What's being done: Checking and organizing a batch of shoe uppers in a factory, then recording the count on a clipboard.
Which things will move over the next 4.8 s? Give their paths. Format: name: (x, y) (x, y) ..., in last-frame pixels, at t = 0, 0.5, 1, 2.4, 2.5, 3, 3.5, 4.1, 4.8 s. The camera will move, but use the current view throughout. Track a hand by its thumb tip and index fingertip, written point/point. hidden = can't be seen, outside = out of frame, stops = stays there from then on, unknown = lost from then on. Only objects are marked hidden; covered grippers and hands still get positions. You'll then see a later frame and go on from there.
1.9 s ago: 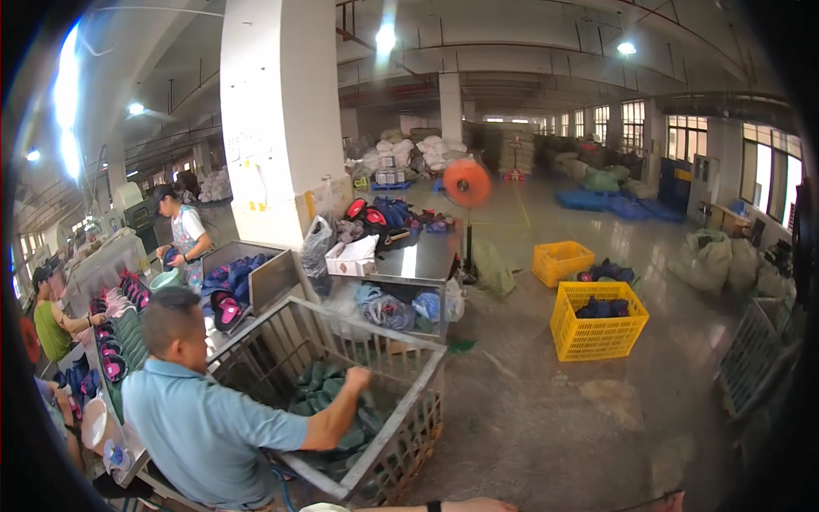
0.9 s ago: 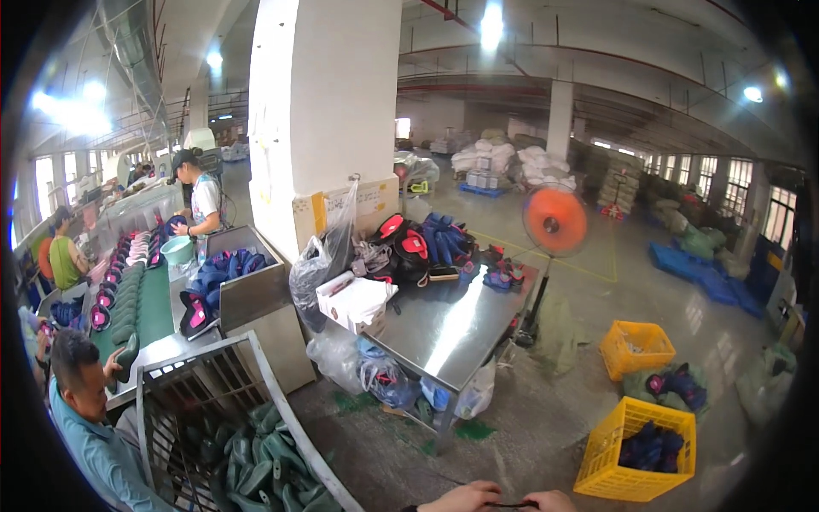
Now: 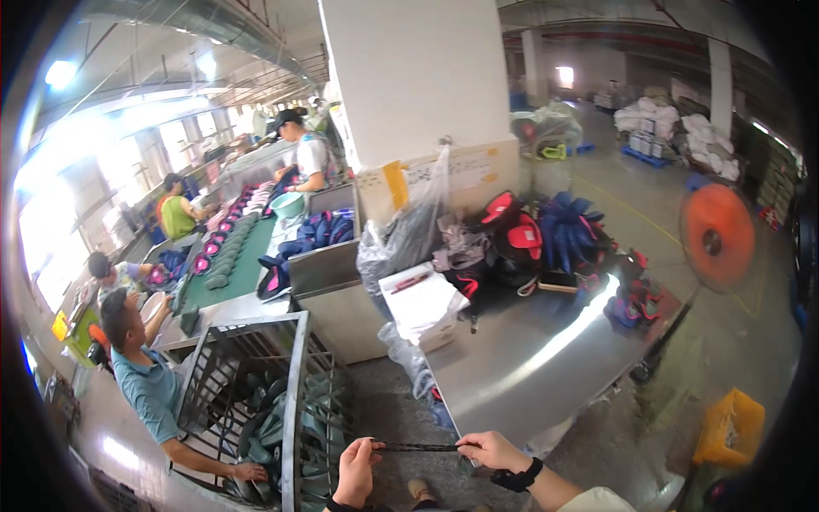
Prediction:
black cord: (417, 447) (423, 388) (375, 204) (379, 228) (381, 228) (366, 230) (374, 205) hidden hidden
left hand: (374, 444)/(377, 442) (430, 396)/(431, 384) (384, 207)/(382, 204) (372, 226)/(376, 218) (375, 226)/(380, 218) (356, 227)/(354, 227) (366, 199)/(368, 196) (361, 255)/(359, 254) (366, 239)/(360, 240)
right hand: (458, 456)/(456, 457) (428, 386)/(425, 379) (491, 423)/(498, 415) (492, 457)/(518, 433) (489, 456)/(515, 430) stops

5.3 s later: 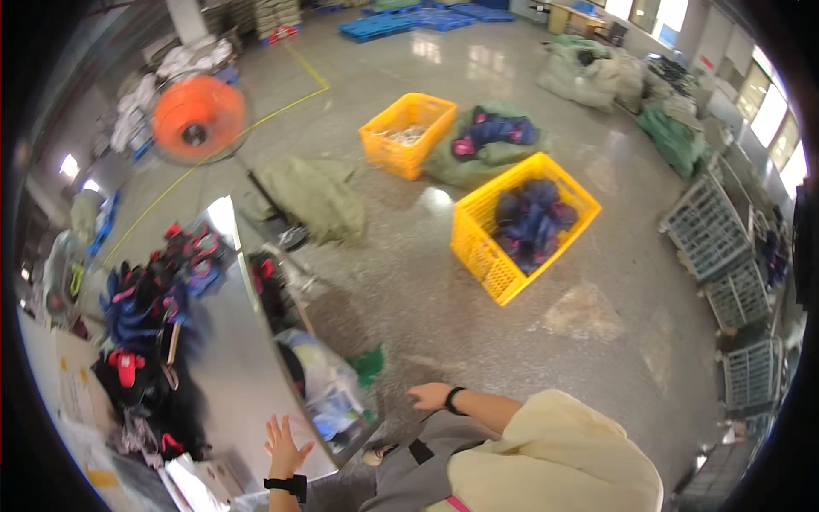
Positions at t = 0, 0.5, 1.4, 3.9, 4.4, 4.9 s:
left hand: (314, 450)/(288, 422) (332, 445)/(295, 422) (495, 441)/(497, 437) (568, 392)/(563, 398) (568, 394)/(562, 398) (547, 374)/(540, 379)
right hand: (420, 406)/(412, 394) (571, 356)/(572, 351) (561, 244)/(550, 232) unknown

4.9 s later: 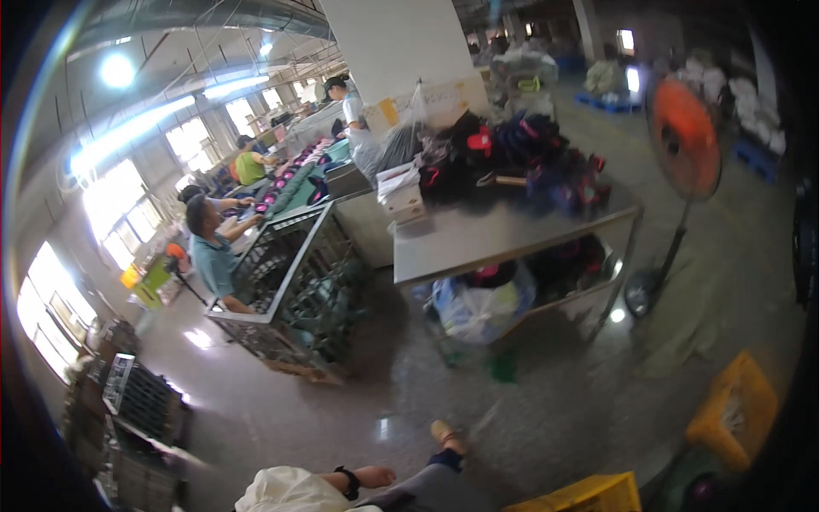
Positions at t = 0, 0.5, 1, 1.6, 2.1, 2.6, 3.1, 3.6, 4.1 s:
stack of navy shoe uppers with pink laces: hidden (604, 388) (492, 128) (454, 218) (470, 236) (456, 217) (415, 230) (416, 211) (417, 212)
stack of navy shoe uppers with pink laces: hidden (640, 423) (528, 170) (509, 206) (525, 225) (510, 199) (485, 225) (481, 215) (479, 228)
left hand: (393, 483)/(395, 479) (417, 454)/(418, 451) (375, 370)/(377, 369) (417, 295)/(407, 282) (419, 257)/(417, 250) (427, 254)/(420, 247) (373, 253)/(369, 248) (445, 219)/(452, 209) (455, 232)/(445, 237)
right hand: (721, 475)/(714, 485) (747, 211)/(757, 208) (527, 185)/(535, 163) (473, 252)/(492, 247) (500, 290)/(498, 289) (485, 256)/(496, 238) (459, 298)/(465, 301) (519, 250)/(514, 261) (505, 241)/(495, 250)

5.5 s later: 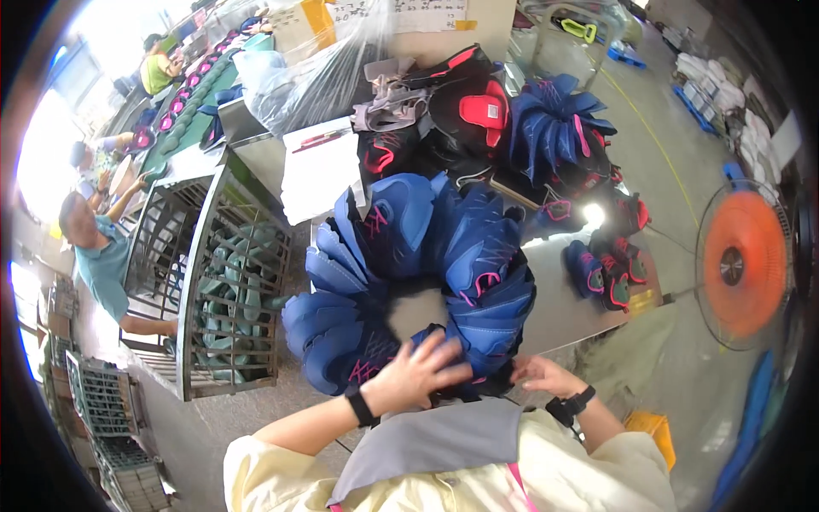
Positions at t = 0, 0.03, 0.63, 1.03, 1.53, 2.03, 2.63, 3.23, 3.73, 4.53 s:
stack of navy shoe uppers with pink laces: (348, 282) (346, 283) (355, 275) (365, 262) (372, 257) (361, 260) (358, 269) (377, 282) (367, 283) (371, 285)
stack of navy shoe uppers with pink laces: (486, 284) (485, 283) (479, 274) (490, 269) (500, 276) (495, 285) (496, 270) (513, 280) (509, 283) (508, 292)
left hand: (430, 400)/(469, 366) (430, 398)/(469, 362) (431, 310)/(414, 303) (378, 367)/(393, 333) (336, 346)/(356, 335) (428, 255)/(428, 244) (458, 239)/(467, 227) (375, 241)/(381, 240) (462, 257)/(457, 243) (454, 271)/(460, 257)
right hand: (525, 390)/(513, 361) (523, 389)/(515, 355) (482, 352)/(500, 306) (436, 361)/(424, 326) (454, 356)/(448, 348) (458, 227)/(441, 191) (485, 249)/(483, 229) (548, 264)/(556, 251) (517, 274)/(516, 254) (485, 249)/(479, 246)

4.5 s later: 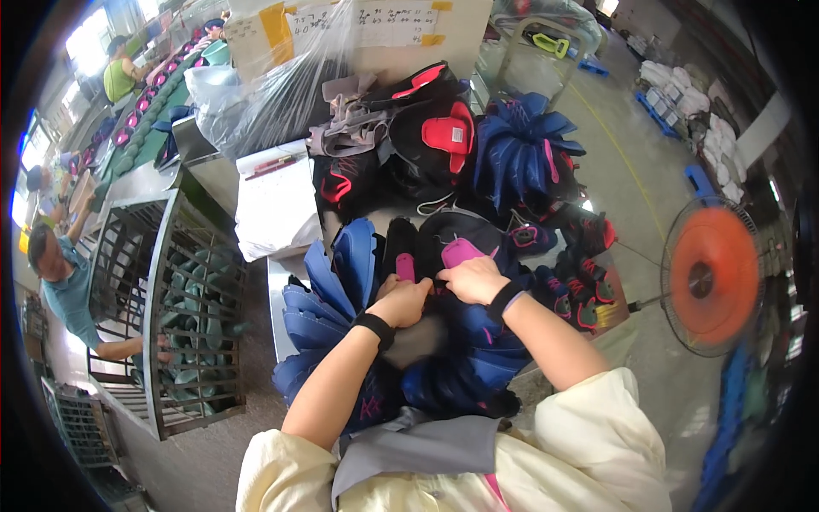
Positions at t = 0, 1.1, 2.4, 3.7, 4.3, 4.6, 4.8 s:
stack of navy shoe uppers with pink laces: (335, 320) (326, 320) (316, 311) (323, 310) (322, 313) (321, 308) (320, 306)
stack of navy shoe uppers with pink laces: (476, 326) (473, 331) (483, 293) (489, 300) stops
black tying cord: (433, 282) (430, 273) (624, 311) hidden hidden hidden hidden
left hand: (421, 307)/(426, 292) (428, 265)/(424, 266) (479, 270)/(473, 255) (341, 410)/(316, 365) (319, 408)/(303, 365) (286, 392)/(281, 352) (282, 387)/(279, 349)
right hand: (452, 284)/(445, 280) (435, 288)/(435, 278) (734, 333)/(708, 332) (439, 407)/(440, 393) (424, 381)/(409, 384) (425, 392)/(437, 404) (456, 396)/(461, 395)

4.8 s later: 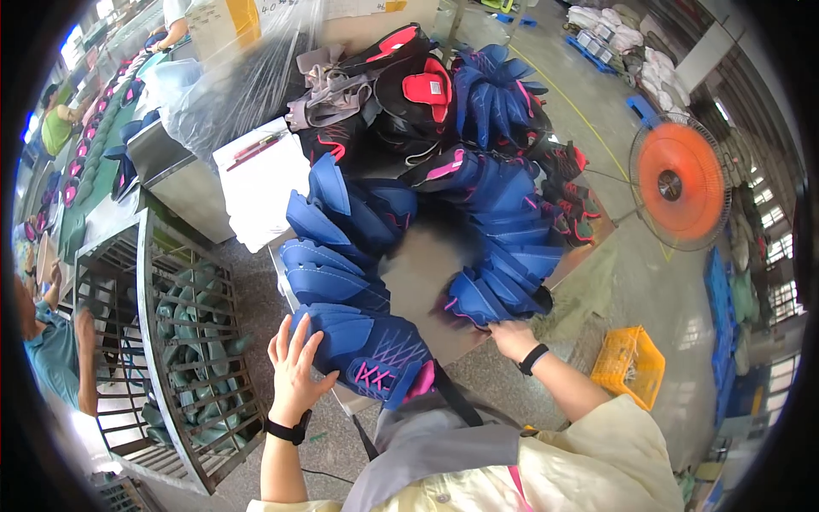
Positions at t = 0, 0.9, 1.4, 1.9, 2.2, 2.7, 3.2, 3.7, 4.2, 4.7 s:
stack of navy shoe uppers with pink laces: (339, 279) (339, 282) (345, 289) (329, 300) (246, 322) (137, 342) (96, 287) (81, 202) (115, 107) (146, 71)
left hand: (328, 377)/(318, 333) (340, 372)/(309, 352) (346, 366)/(317, 343) (331, 390)/(306, 347) (244, 454)/(229, 383) (180, 482)/(136, 417) (118, 406)/(96, 368) (71, 293)/(62, 260) (80, 160)/(78, 139) (119, 116)/(108, 101)
right hand: (492, 332)/(495, 330) (451, 314)/(436, 286) (358, 219)/(367, 204) (342, 274)/(340, 214) (269, 362)/(273, 258) (148, 413)/(111, 320) (100, 306)/(87, 264) (86, 183)/(85, 153) (115, 79)/(122, 60) (151, 46)/(160, 28)

